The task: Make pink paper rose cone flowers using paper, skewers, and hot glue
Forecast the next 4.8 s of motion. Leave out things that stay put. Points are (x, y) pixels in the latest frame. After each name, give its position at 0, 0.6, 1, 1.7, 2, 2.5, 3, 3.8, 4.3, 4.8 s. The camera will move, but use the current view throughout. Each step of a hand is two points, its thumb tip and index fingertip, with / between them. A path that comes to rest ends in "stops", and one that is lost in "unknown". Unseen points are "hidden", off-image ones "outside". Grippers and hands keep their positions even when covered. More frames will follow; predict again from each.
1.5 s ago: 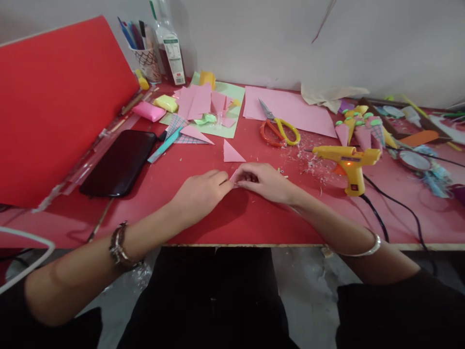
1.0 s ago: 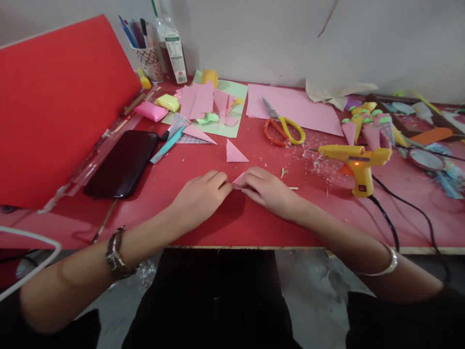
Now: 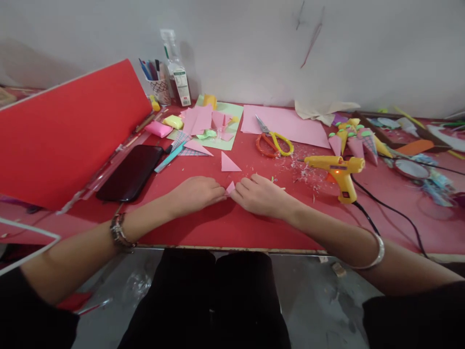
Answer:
pink paper triangle: (231, 188) (225, 183) (229, 180) (232, 197) (230, 199) (234, 198) (229, 210) (223, 209) stops
wooden skewer: (282, 188) (288, 180) (283, 173) hidden hidden hidden (296, 197) hidden hidden (288, 189)
left hand: (227, 196)/(214, 198) (224, 190)/(214, 202) (229, 187)/(224, 200) (227, 195)/(220, 204) (223, 196)/(226, 205) (210, 199)/(205, 204) (223, 204)/(205, 222) (219, 210)/(195, 223) (218, 203)/(205, 213) (224, 206)/(194, 222)
right hand: (238, 192)/(236, 193) (238, 185)/(240, 190) (245, 183)/(247, 189) (231, 198)/(240, 202) (237, 199)/(236, 201) (231, 205)/(235, 211) (233, 202)/(227, 203) (225, 210)/(230, 209) (224, 208)/(235, 217) (230, 197)/(235, 203)

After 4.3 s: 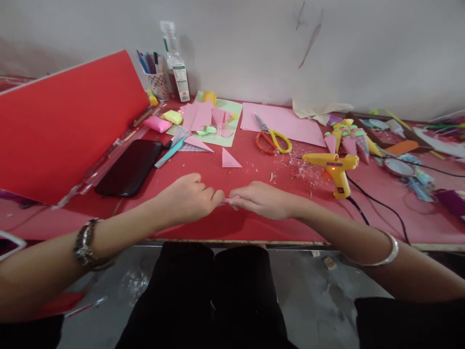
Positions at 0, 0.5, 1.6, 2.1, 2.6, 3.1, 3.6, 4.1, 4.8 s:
pink paper triangle: (227, 201) (227, 199) (223, 194) (209, 181) (196, 170) stops
pink paper triangle: (229, 160) (229, 160) (229, 160) (229, 160) (229, 160) (227, 159) (226, 151) (214, 160) (216, 169)
wooden skewer: hidden (288, 183) (281, 173) (235, 181) (254, 159) (235, 157) (240, 150) (231, 153) (227, 159)
left hand: (220, 197)/(207, 208) (228, 199)/(198, 216) (222, 191)/(199, 209) (204, 180)/(193, 193) (190, 177)/(186, 168) (189, 172)/(183, 161) (196, 154)/(200, 152) (210, 158)/(210, 153) (210, 161)/(211, 160)
right hand: (226, 202)/(237, 212) (232, 191)/(236, 197) (222, 189)/(231, 187) (240, 184)/(246, 185) (249, 160)/(247, 166) (230, 165)/(231, 164) (234, 156)/(240, 160) (220, 164)/(229, 171) (217, 161)/(223, 176)

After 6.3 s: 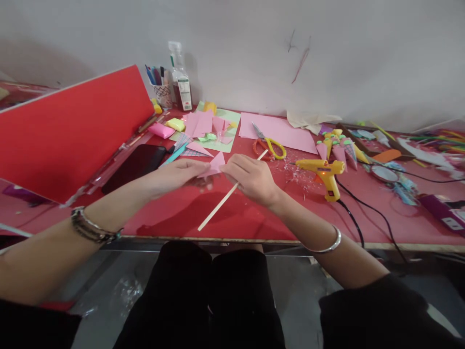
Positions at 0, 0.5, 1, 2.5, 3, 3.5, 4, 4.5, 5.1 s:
pink paper triangle: (214, 166) (222, 175) (221, 170) (224, 176) (223, 175) (222, 173) (224, 175) (223, 181) (221, 183)
wooden skewer: (233, 189) (237, 175) (245, 173) (242, 182) (240, 180) (242, 177) (246, 177) (247, 183) (247, 185)
left hand: (213, 167)/(211, 184) (219, 177)/(221, 190) (220, 177)/(225, 184) (219, 194)/(211, 194) (217, 194)/(219, 180) (221, 187)/(219, 173) (221, 183)/(211, 186) (220, 189)/(211, 193) (222, 188)/(216, 206)
right hand: (227, 168)/(222, 175) (239, 169)/(228, 146) (231, 179)/(224, 162) (226, 184)/(230, 191) (229, 182)/(232, 189) (230, 181)/(239, 185) (228, 183)/(234, 184) (224, 187)/(224, 192) (221, 191)/(224, 196)

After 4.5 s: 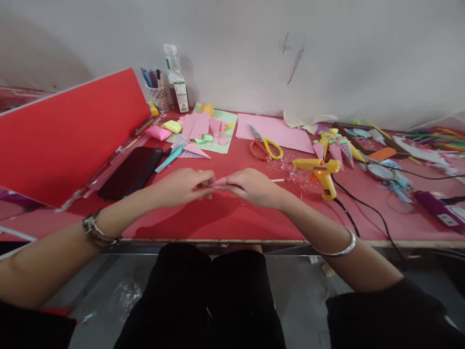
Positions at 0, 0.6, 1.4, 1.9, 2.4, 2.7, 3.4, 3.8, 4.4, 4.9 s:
pink paper triangle: (219, 182) (218, 184) (223, 187) (220, 194) (215, 198) (223, 195) (221, 193) (218, 190) (218, 183) (198, 174)
wooden skewer: (243, 183) (243, 185) (261, 190) (273, 193) (275, 193) (276, 193) (279, 193) (274, 179) (270, 169) (248, 152)
left hand: (217, 190)/(208, 194) (219, 189)/(212, 207) (210, 192)/(201, 196) (215, 194)/(193, 206) (216, 197)/(196, 203) (222, 196)/(195, 204) (221, 195)/(195, 205) (218, 186)/(198, 205) (214, 181)/(197, 200) (195, 175)/(184, 193)
right hand: (221, 188)/(221, 193) (218, 192)/(221, 197) (223, 196)/(223, 202) (221, 196)/(210, 196) (218, 197)/(216, 205) (218, 199)/(225, 208) (219, 196)/(223, 203) (228, 186)/(227, 191) (231, 180)/(227, 182) (244, 155)/(242, 161)

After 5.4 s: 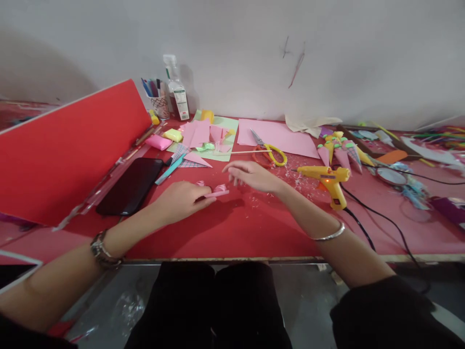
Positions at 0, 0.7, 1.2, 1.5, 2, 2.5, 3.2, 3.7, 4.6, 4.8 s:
pink paper triangle: (217, 192) (227, 182) (224, 184) (228, 181) (230, 182) (231, 179) (230, 184) (224, 178) (231, 182) (229, 181)
left hand: (215, 197)/(206, 202) (229, 182)/(224, 178) (225, 182)/(223, 182) (225, 183)/(223, 185) (224, 186)/(224, 189) (217, 179)/(217, 185) (229, 186)/(224, 181) (227, 184)/(224, 187) (217, 185)/(226, 178) (223, 185)/(224, 185)
right hand: (229, 171)/(224, 175) (229, 190)/(224, 186) (226, 193)/(221, 187) (232, 187)/(227, 183) (236, 188)/(229, 181) (241, 180)/(240, 182) (236, 185)/(240, 188) (235, 186)/(237, 190) (240, 179)/(241, 178) (239, 181)/(239, 179)

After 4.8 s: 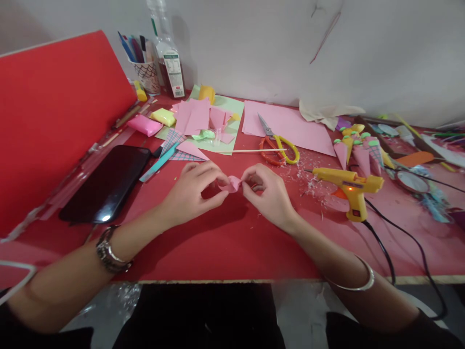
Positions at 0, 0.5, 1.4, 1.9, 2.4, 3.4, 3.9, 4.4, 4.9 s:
pink paper triangle: hidden hidden (202, 185) (225, 194) (227, 192) (228, 193) (234, 194) (231, 186) (238, 175)
pink paper triangle: (232, 184) (232, 174) (232, 174) (232, 174) (232, 174) (232, 174) (232, 174) (232, 174) hidden
left hand: (224, 189)/(226, 189) (219, 181)/(220, 175) (207, 181)/(200, 185) (230, 196)/(221, 194) (221, 191)/(220, 188) (231, 198)/(220, 197) (221, 190)/(225, 187) (218, 176)/(218, 173) (214, 170)/(215, 174)
right hand: (244, 185)/(245, 183) (246, 183)/(241, 169) (251, 180)/(244, 172) (228, 200)/(231, 197) (231, 198)/(227, 193) (232, 191)/(229, 196) (238, 180)/(240, 185) (246, 174)/(248, 179) (249, 171)/(251, 178)

